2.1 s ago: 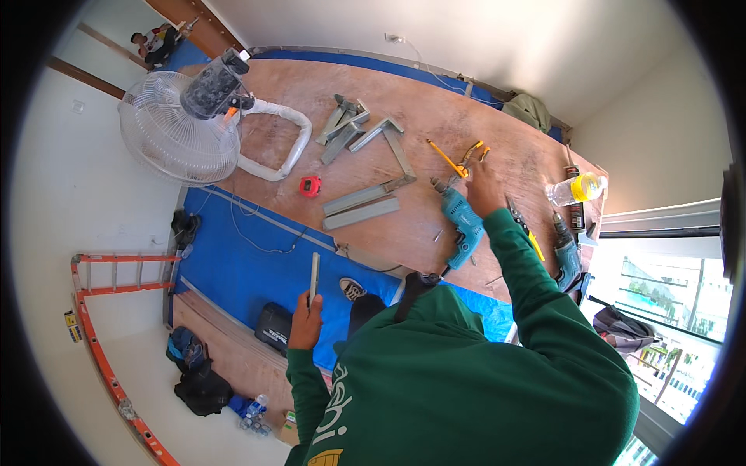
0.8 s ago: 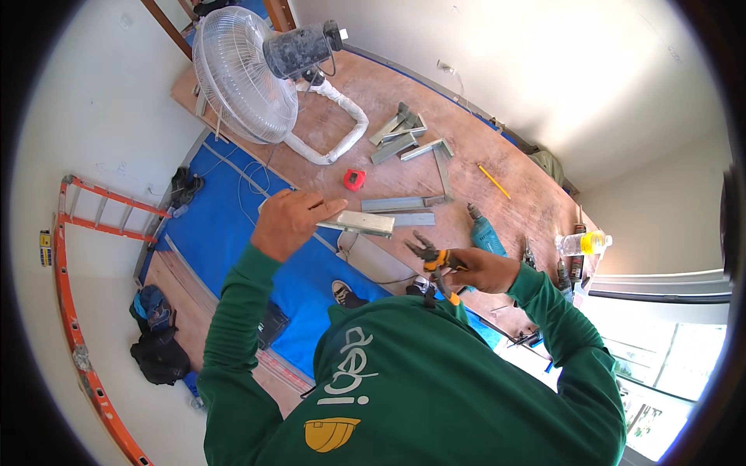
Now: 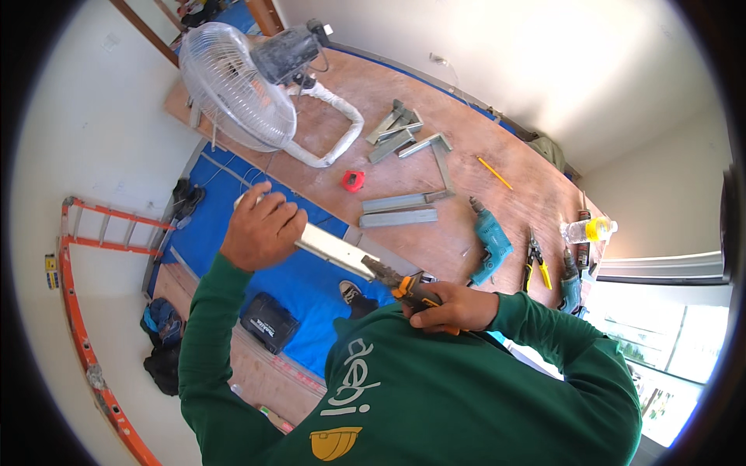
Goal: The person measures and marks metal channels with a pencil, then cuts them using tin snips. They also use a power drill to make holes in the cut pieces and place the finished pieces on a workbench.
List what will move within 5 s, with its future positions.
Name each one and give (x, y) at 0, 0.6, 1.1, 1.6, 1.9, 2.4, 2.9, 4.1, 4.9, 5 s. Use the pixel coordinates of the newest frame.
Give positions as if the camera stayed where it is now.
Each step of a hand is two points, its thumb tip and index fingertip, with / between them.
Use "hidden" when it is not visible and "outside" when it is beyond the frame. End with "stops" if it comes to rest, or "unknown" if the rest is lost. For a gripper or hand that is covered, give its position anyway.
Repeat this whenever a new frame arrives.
short metal channel piece: (326, 246) (312, 231) (321, 245) (332, 269) (329, 271) (350, 227) (338, 193) (423, 243) (431, 248) (431, 246)
orange and black pliers: (406, 289) (390, 296) (390, 298) (394, 313) (388, 316) (388, 278) (372, 248) (487, 293) (496, 233) (496, 237)
left hand: (295, 221)/(302, 214) (283, 202)/(278, 191) (306, 226)/(292, 213) (308, 254)/(304, 244) (310, 256)/(301, 246) (332, 222)/(326, 230) (331, 197)/(328, 190) (409, 264)/(403, 232) (404, 259)/(419, 237) (405, 259)/(419, 236)
right hand: (412, 325)/(408, 318) (405, 341)/(394, 326) (401, 340)/(392, 329) (402, 342)/(390, 334) (400, 346)/(387, 337) (391, 317)/(383, 307) (366, 290)/(364, 274) (486, 320)/(478, 309) (495, 268)/(499, 245) (487, 269)/(495, 245)

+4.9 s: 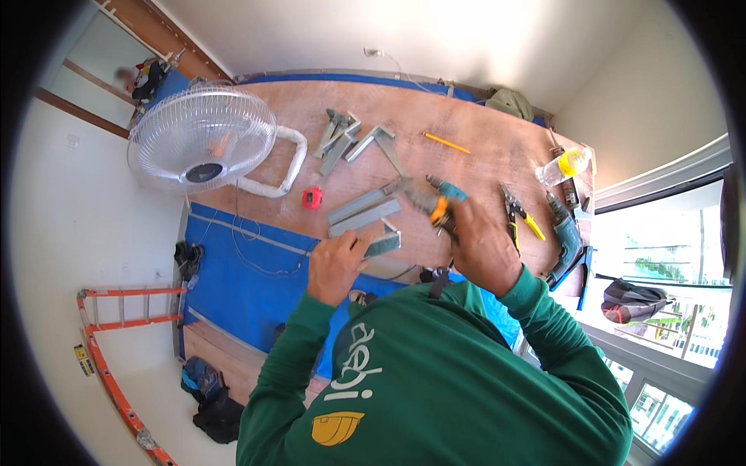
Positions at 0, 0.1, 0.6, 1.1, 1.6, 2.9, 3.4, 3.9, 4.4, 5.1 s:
short metal channel piece: (384, 241) (385, 239) (368, 201) (373, 214) (380, 228) (380, 228) (380, 228) (380, 228) (380, 228) hidden
orange and black pliers: (436, 207) (440, 211) (496, 223) (503, 210) (502, 221) (484, 174) (484, 174) (484, 174) (484, 174) hidden
left hand: (366, 259)/(370, 234) (368, 258)/(370, 233) (362, 218)/(357, 200) (363, 231)/(356, 208) (374, 226)/(354, 195) (333, 386)/(320, 385) (368, 337)/(354, 329) (367, 360)/(358, 354) (321, 368)/(314, 358) (227, 342)/(232, 338)
right hand: (454, 242)/(450, 217) (447, 244)/(446, 218) (494, 245)/(503, 231) (498, 229)/(510, 220) (495, 240)/(508, 226) (407, 188)/(398, 178) (397, 191)/(387, 178) (423, 249)/(418, 235) (421, 285)/(420, 283) (268, 260)/(273, 257)

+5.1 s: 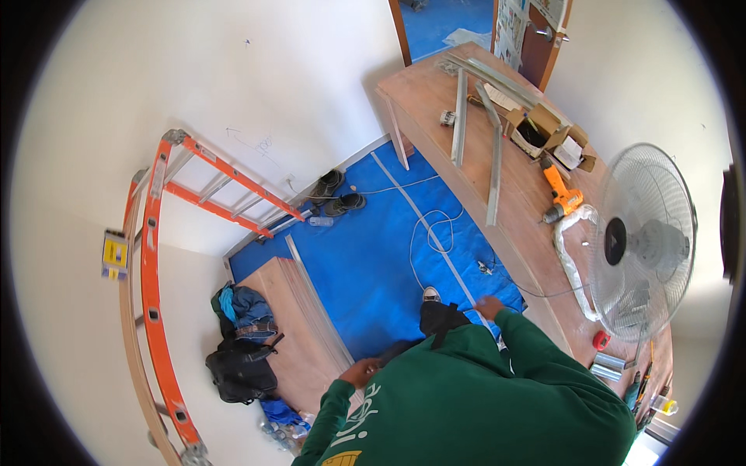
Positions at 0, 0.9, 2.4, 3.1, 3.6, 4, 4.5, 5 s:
left hand: (381, 369)/(379, 360) (308, 187)/(307, 194) (435, 67)/(441, 70) (481, 80)/(499, 70) (484, 80)/(501, 71) (481, 82)/(500, 71) (498, 86)/(508, 82) (496, 100)/(498, 96)
right hand: (472, 309)/(475, 309) (437, 215)/(447, 221) (421, 138)/(428, 142) (420, 137)/(422, 141) (426, 136)/(425, 140) (424, 138)/(422, 143) (423, 144)/(420, 148) (409, 160)/(414, 166)

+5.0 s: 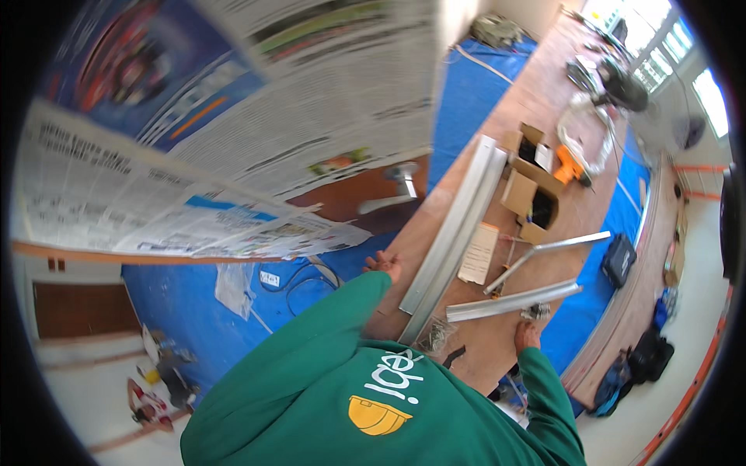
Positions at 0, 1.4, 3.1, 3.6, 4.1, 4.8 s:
left hand: (397, 256)/(375, 254) (265, 390)/(273, 391) (195, 358)/(200, 364) (162, 324)/(163, 324) (132, 291)/(133, 291) (125, 256)/(129, 258)
right hand: (519, 328)/(523, 320) (342, 317)/(345, 313) (157, 265)/(160, 263) (165, 258)/(169, 256) (156, 257)/(159, 256) (135, 216)/(137, 216)

